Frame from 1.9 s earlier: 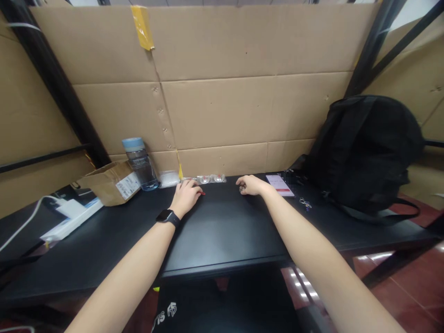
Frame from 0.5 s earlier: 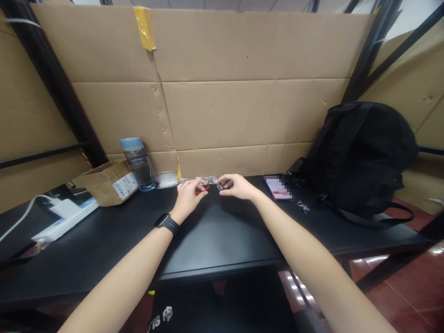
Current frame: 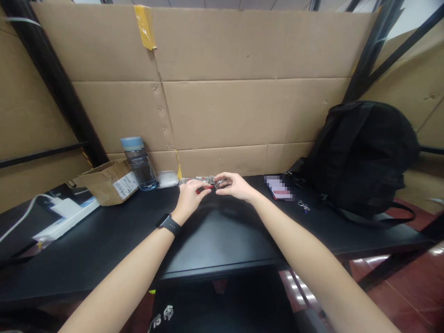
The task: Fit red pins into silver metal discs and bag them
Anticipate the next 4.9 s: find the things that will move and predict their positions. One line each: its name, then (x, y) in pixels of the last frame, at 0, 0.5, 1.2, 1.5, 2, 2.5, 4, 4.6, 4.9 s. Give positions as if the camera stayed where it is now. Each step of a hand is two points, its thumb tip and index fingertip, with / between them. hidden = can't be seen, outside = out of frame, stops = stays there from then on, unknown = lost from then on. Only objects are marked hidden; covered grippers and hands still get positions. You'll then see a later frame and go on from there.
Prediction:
silver metal disc: (217, 185) (214, 184) (210, 184) (210, 184) (211, 185) (213, 189) (219, 205) stops
red pin: (209, 188) (208, 185) hidden hidden hidden (210, 190) (220, 202) stops
left hand: (210, 189)/(211, 187) (208, 185)/(209, 185) (207, 184)/(209, 185) (207, 184)/(208, 185) (207, 185)/(207, 187) (207, 188)/(209, 187) (192, 182)/(194, 190) (190, 180)/(193, 189) (193, 186)/(192, 196)
right hand: (216, 194)/(215, 181) (214, 194)/(212, 179) (210, 195)/(210, 180) (210, 194)/(212, 179) (211, 183)/(211, 186) (216, 191)/(214, 193) (224, 189)/(225, 191) (228, 178)/(227, 186) (229, 172)/(226, 182)

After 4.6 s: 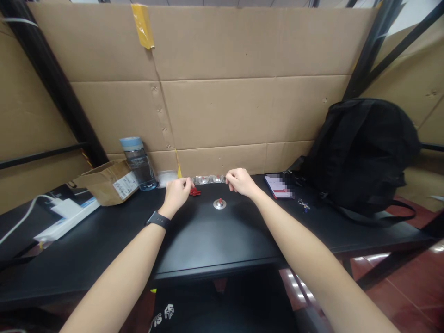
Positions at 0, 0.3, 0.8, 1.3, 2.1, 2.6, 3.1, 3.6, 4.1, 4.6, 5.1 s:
left hand: (190, 180)/(193, 189) (193, 186)/(192, 195) (191, 182)/(196, 178) (193, 183)/(196, 181) (195, 189)/(196, 189) (186, 182)/(191, 192) (184, 181)/(190, 192) (184, 181)/(190, 173) (186, 183)/(189, 175) (186, 190)/(194, 187) (187, 191)/(195, 184)
right hand: (228, 177)/(227, 186) (228, 171)/(226, 181) (232, 176)/(228, 172) (234, 178)/(229, 176) (233, 172)/(235, 184) (241, 169)/(237, 179) (241, 169)/(235, 165) (242, 170)/(238, 170) (243, 174)/(239, 157) (242, 173)/(236, 165) (244, 191)/(235, 185)

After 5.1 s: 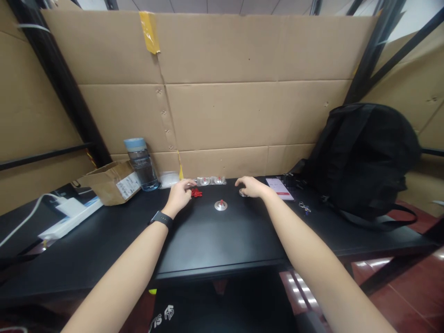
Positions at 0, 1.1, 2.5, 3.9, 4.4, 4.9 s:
left hand: (188, 192)/(196, 186) (194, 194)/(200, 187) (199, 196)/(198, 199) (198, 190)/(198, 193) (195, 186)/(196, 188) (200, 191)/(203, 192)

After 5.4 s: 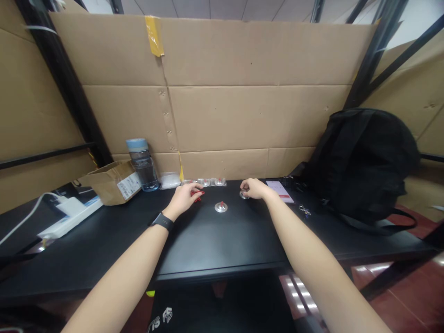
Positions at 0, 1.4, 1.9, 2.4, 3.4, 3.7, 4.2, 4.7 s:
silver metal disc: (244, 193) (237, 189) (225, 186) (213, 185) (211, 185) (212, 186) (213, 187) (216, 193)
red pin: (200, 191) (201, 190) (204, 187) (209, 186) (209, 187) (210, 188) (212, 191) (214, 194)
left hand: (202, 193)/(203, 190) (204, 193)/(205, 191) (205, 188)/(204, 191) (209, 187)/(210, 190) (208, 187)/(208, 187) (208, 187)/(208, 187) (209, 186)/(209, 187) (216, 195)/(216, 192)
right hand: (244, 196)/(241, 190) (237, 194)/(235, 189) (224, 191)/(222, 185) (210, 192)/(212, 182) (210, 191)/(212, 186) (214, 182)/(213, 184) (213, 189)/(215, 183) (217, 190)/(219, 183)

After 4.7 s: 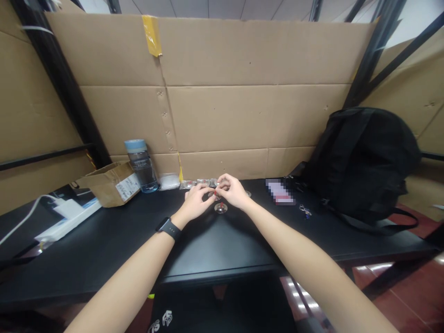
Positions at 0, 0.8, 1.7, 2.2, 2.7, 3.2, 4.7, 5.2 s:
silver metal disc: (221, 208) (221, 208) (220, 209) (221, 209) (216, 193) (213, 192) (218, 188) (219, 186)
red pin: (221, 204) hidden (222, 205) (223, 205) (219, 193) (216, 192) (223, 187) (224, 186)
left hand: (216, 196)/(216, 193) (214, 203)/(214, 202) (210, 197)/(209, 200) (208, 196)/(208, 199) (208, 193)/(208, 196) (211, 191)/(210, 195) (183, 186)/(183, 186) (167, 190)/(169, 187)
right hand: (217, 191)/(219, 184) (214, 198)/(214, 191) (224, 210)/(225, 208) (223, 207)/(222, 207) (220, 193)/(220, 197) (213, 192)/(216, 193) (214, 195)/(212, 180) (214, 195)/(213, 181)

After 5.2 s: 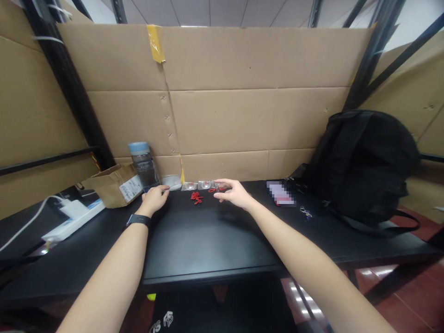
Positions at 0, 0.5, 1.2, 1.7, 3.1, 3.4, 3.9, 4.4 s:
silver metal disc: (219, 188) (227, 180) (234, 196) (236, 205) (230, 200) hidden hidden hidden
red pin: (224, 188) (231, 180) hidden hidden hidden hidden hidden hidden
silver metal disc: (217, 188) (225, 180) (232, 197) (234, 206) (228, 201) hidden hidden hidden
red pin: (212, 190) (220, 181) hidden hidden hidden hidden hidden hidden
small clear plastic bag: (169, 186) (187, 181) (221, 207) (224, 206) (221, 200) (222, 202) (222, 205) (220, 197)
left hand: (168, 192)/(170, 189) (192, 184)/(192, 177) (223, 224)/(230, 217) (224, 227)/(233, 219) (227, 220)/(231, 211) (226, 222)/(232, 213) (211, 208)/(221, 202) (213, 202)/(212, 204)
right hand: (215, 196)/(214, 183) (222, 188)/(222, 173) (235, 208)/(229, 197) (239, 221)/(234, 207) (232, 209)/(227, 201) (225, 203)/(226, 195) (231, 195)/(227, 191) (229, 202)/(229, 201)

